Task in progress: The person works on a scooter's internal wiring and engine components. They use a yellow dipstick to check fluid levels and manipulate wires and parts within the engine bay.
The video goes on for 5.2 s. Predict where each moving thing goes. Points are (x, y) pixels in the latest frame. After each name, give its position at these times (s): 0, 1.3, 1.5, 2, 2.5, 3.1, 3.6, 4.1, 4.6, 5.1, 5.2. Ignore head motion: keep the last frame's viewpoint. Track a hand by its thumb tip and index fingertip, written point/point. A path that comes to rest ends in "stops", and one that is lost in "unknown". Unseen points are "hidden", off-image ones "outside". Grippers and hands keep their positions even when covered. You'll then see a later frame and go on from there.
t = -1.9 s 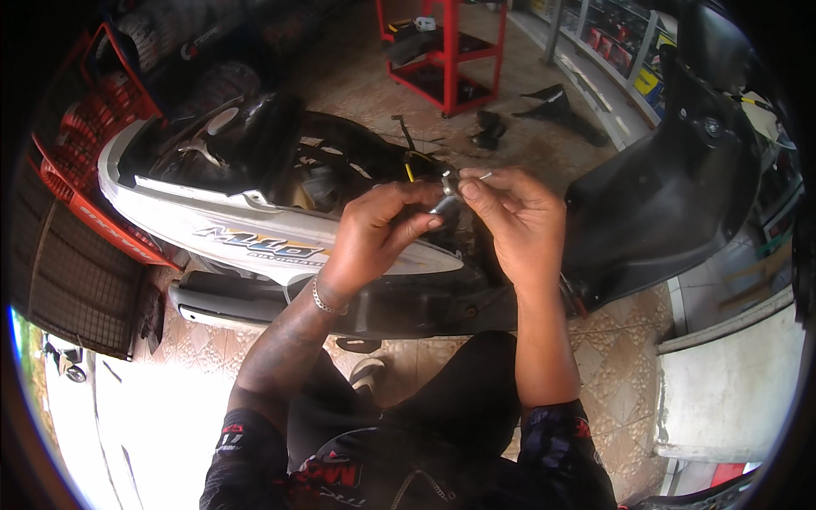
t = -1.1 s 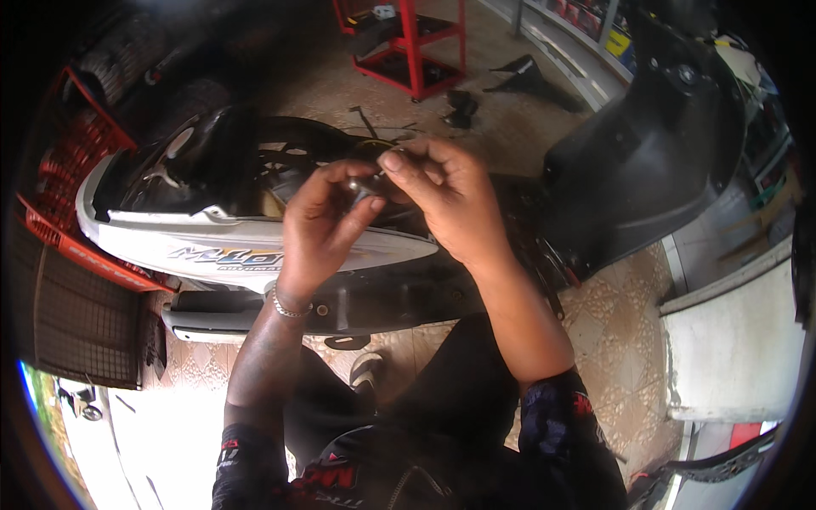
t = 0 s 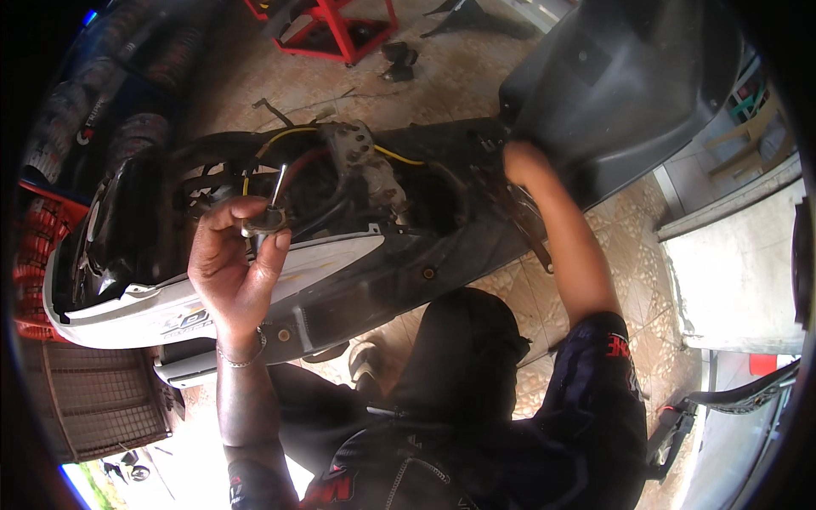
metal carburetor cap with throttle cable: (264, 222) (292, 217) (288, 217) (291, 216) (288, 222) (278, 223) (293, 216) stops
coil spring with white plastic retainer: hidden (339, 110) (333, 109) (328, 115) (333, 166) (363, 123) (408, 101) (384, 64) (382, 61) (336, 104) (327, 120)
left hand: (280, 236)/(253, 204) (302, 232)/(280, 202) (308, 231)/(282, 199) (307, 233)/(283, 199) (306, 238)/(284, 204) (297, 230)/(276, 202) (303, 228)/(285, 201) (308, 230)/(284, 202) stops
right hand: (508, 157)/(508, 156) (353, 100)/(354, 49) (347, 101)/(346, 51) (339, 109)/(342, 49) (308, 192)/(304, 175) (303, 136)/(327, 153) (429, 53)/(361, 50) (423, 37)/(395, 7) (425, 36)/(402, 7) (372, 78)/(345, 39) (360, 93)/(331, 52)

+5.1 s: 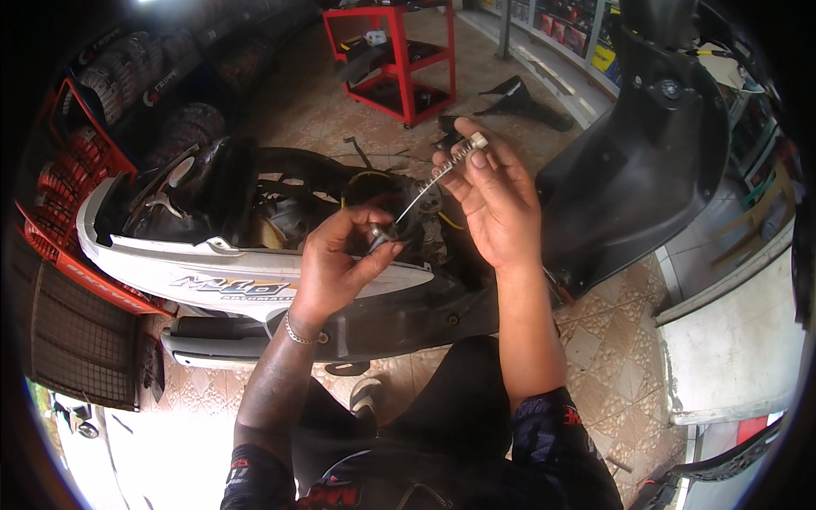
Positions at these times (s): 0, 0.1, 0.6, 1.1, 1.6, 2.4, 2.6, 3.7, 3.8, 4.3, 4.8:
coil spring with white plastic retainer: (450, 164) (440, 173) (429, 187) (431, 188) (435, 189) (435, 189) (434, 191) (427, 198) (426, 198) (421, 206) (410, 211)
left hand: (389, 250)/(381, 223) (390, 251)/(380, 223) (393, 252)/(384, 222) (394, 252)/(384, 221) (394, 252)/(385, 223) (396, 254)/(386, 223) (397, 253)/(386, 223) (399, 255)/(388, 218) (399, 255)/(389, 218) (406, 254)/(394, 218) (396, 249)/(388, 216)
right hand: (479, 156)/(464, 124) (469, 163)/(451, 128) (456, 178)/(440, 144) (460, 180)/(442, 146) (464, 179)/(444, 146) (464, 182)/(445, 147) (465, 183)/(444, 147) (451, 189)/(434, 158) (447, 192)/(432, 160) (427, 207)/(423, 169) (416, 212)/(421, 195)

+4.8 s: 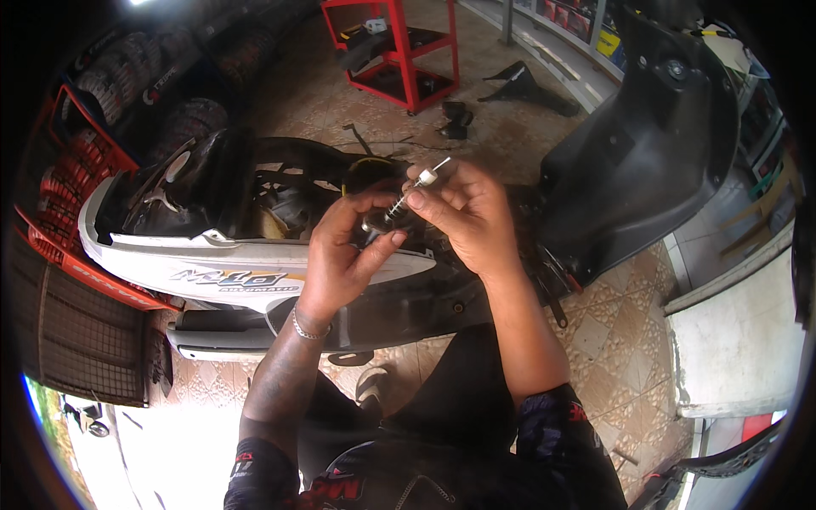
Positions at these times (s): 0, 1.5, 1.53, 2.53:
metal carburetor cap with throttle cable: (379, 224) (344, 238) stops
coil spring with white plastic retainer: (407, 196) (376, 218) stops
left hand: (395, 236)/(385, 202) (379, 225)/(377, 208) (379, 226)/(376, 209) (381, 229)/(374, 214)
right hand: (413, 197)/(418, 179) (401, 219)/(397, 201) (401, 219)/(396, 201) (516, 200)/(516, 201)

